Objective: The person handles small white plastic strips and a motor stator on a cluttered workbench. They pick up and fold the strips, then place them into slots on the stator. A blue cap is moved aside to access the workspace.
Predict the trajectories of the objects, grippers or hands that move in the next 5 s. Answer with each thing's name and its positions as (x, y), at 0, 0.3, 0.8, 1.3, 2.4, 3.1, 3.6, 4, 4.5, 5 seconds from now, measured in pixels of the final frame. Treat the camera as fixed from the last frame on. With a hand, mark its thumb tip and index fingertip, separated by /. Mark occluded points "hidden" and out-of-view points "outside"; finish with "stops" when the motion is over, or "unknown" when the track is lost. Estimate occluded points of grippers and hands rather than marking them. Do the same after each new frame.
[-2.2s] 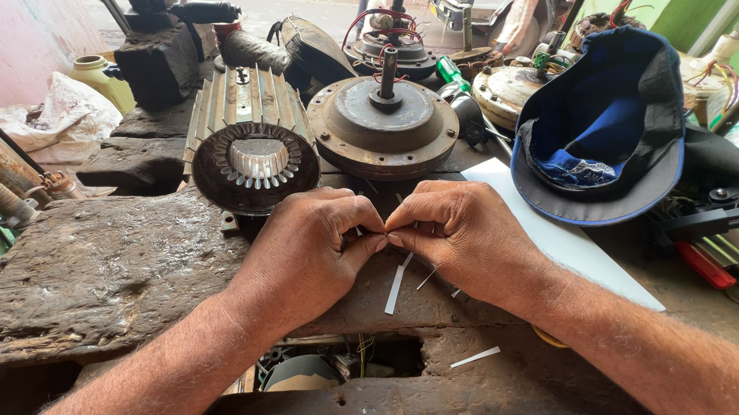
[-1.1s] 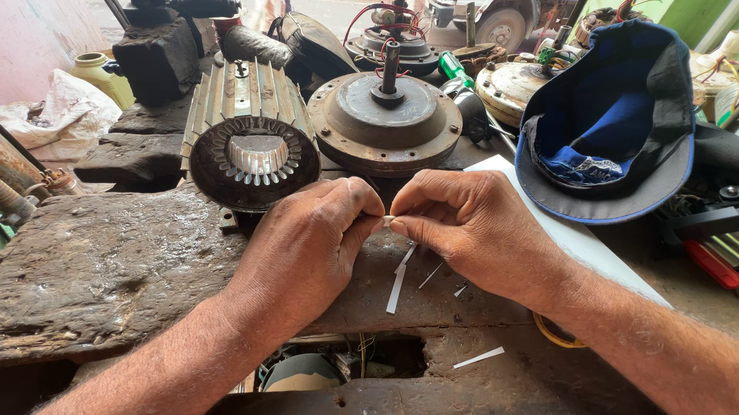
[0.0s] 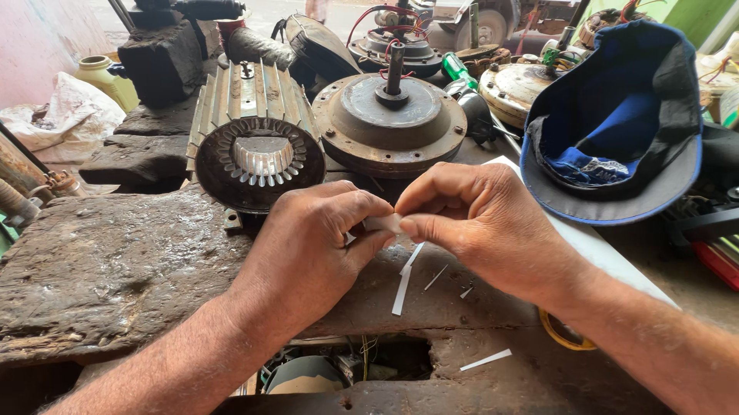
finned metal motor stator: (254, 138) (254, 138) (254, 138) (254, 138) (257, 134) (295, 165) (290, 162) (259, 140) (263, 143) (266, 146)
bunch of small white plastic strips: (385, 224) (386, 231) (393, 234) (392, 216) (401, 228) (418, 220) (418, 224) (416, 224) (415, 225) (402, 222)
left hand: (391, 242)/(389, 215) (389, 241)/(384, 224) (387, 240)/(387, 229) (392, 232)/(390, 206) (274, 136)/(211, 63) (324, 168)/(248, 87) (326, 177)/(258, 71) (302, 163)/(213, 61) (212, 105)/(211, 64) (209, 103)/(219, 77)
right hand: (402, 230)/(396, 220) (407, 236)/(401, 228) (405, 239)/(398, 231) (406, 222)/(397, 210) (415, 232)/(401, 216) (433, 225)/(407, 204) (426, 233)/(404, 212) (423, 232)/(401, 215) (423, 233)/(402, 216) (409, 233)/(383, 213)

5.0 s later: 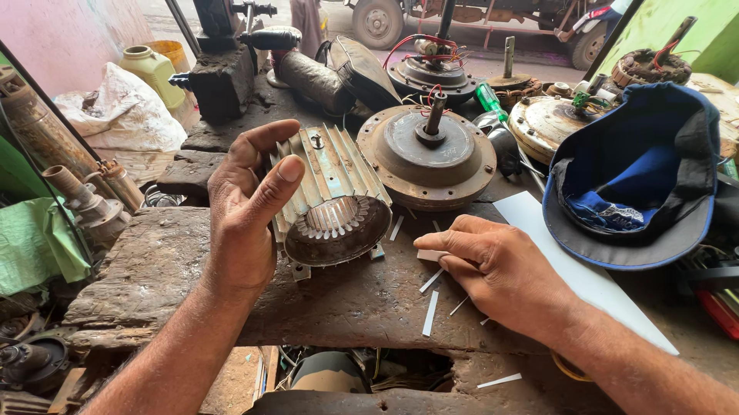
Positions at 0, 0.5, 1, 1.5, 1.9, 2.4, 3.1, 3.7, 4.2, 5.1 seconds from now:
left hand: (295, 166)/(291, 128) (295, 165)/(292, 128) (297, 167)/(292, 128) (300, 170)/(293, 132) (300, 171)/(294, 134) (323, 195)/(292, 123) (326, 203)/(303, 124) (331, 199)/(300, 137) (328, 199)/(299, 139) (323, 197)/(299, 135)
right hand: (439, 264)/(418, 245) (441, 256)/(432, 235) (451, 267)/(440, 253) (444, 266)/(429, 247) stops

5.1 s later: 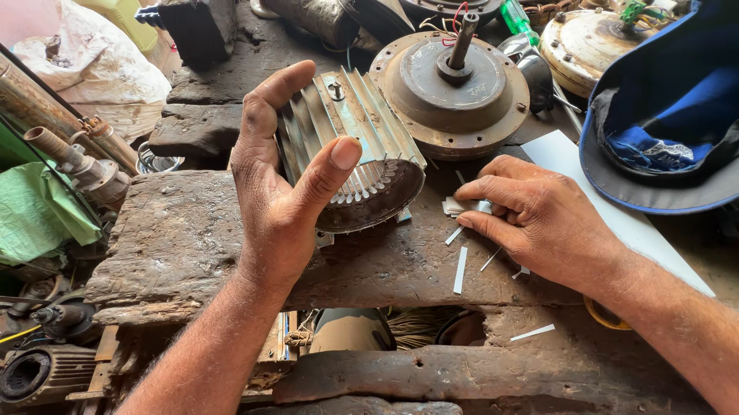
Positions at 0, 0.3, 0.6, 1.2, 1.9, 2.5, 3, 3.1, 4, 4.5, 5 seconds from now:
left hand: (353, 152)/(309, 73) (357, 153)/(306, 68) (370, 165)/(305, 66) (368, 158)/(307, 72) (354, 158)/(287, 87) (388, 182)/(327, 150) (398, 173)/(331, 152) (398, 172)/(331, 147) (389, 181)/(319, 66) (347, 80)/(334, 80) (348, 75)/(339, 74)

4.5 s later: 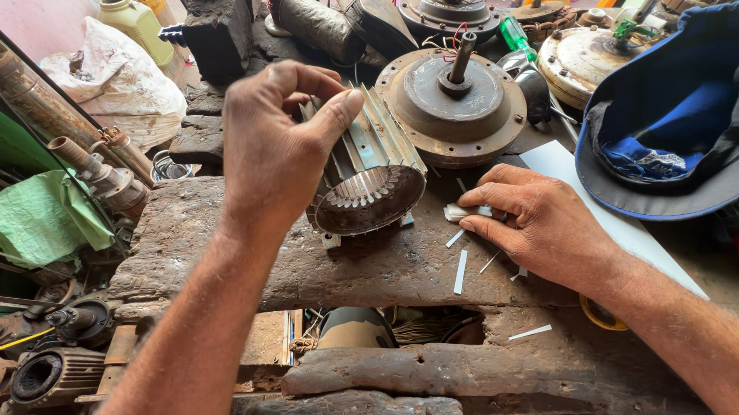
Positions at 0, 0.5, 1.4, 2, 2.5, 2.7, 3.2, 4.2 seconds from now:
left hand: (355, 94)/(343, 94) (356, 90)/(348, 89) (350, 91)/(347, 87) (360, 91)/(339, 93) (354, 86)/(346, 88) (354, 86)/(347, 86) (361, 88)/(342, 91) (352, 92)/(354, 83)

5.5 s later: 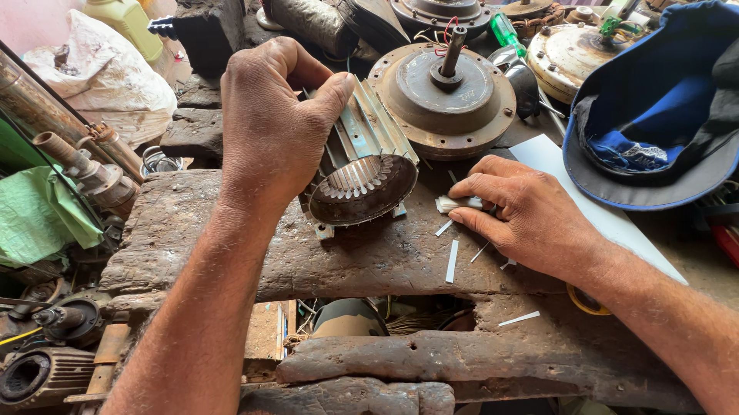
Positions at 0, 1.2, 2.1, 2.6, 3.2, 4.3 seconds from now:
bunch of small white plastic strips: (457, 204) (457, 204) (458, 207) (455, 206) (442, 204) hidden
left hand: (345, 80)/(329, 85) (354, 80)/(343, 79) (352, 75)/(341, 85) (384, 125)/(352, 93) (411, 137)/(391, 109) (446, 224)/(463, 173)
right hand: (453, 218)/(454, 198) (453, 218)/(452, 199) (451, 219)/(453, 201) (450, 217)/(449, 199) (454, 219)/(448, 199) (475, 218)/(467, 206)

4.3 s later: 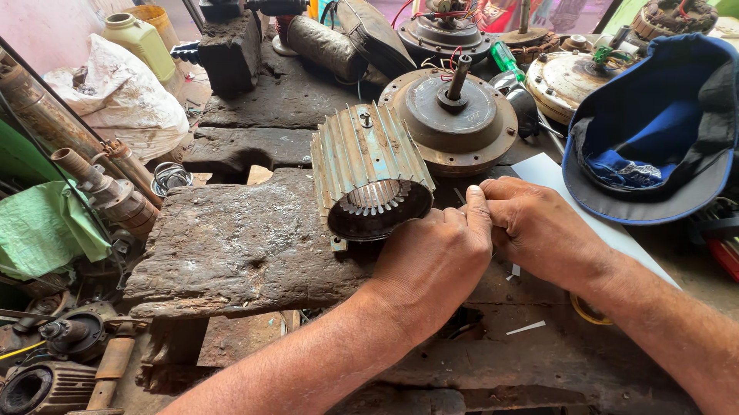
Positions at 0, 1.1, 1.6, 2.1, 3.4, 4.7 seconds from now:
left hand: (455, 237)/(470, 190) (450, 244)/(461, 198) (451, 241)/(458, 213) (454, 234)/(467, 190) (455, 227)/(460, 199) (452, 234)/(456, 222)
right hand: (481, 233)/(474, 221) (483, 240)/(464, 221) (481, 237)/(464, 221) (485, 234)/(480, 225) (488, 211)/(471, 194) (498, 233)/(473, 216)

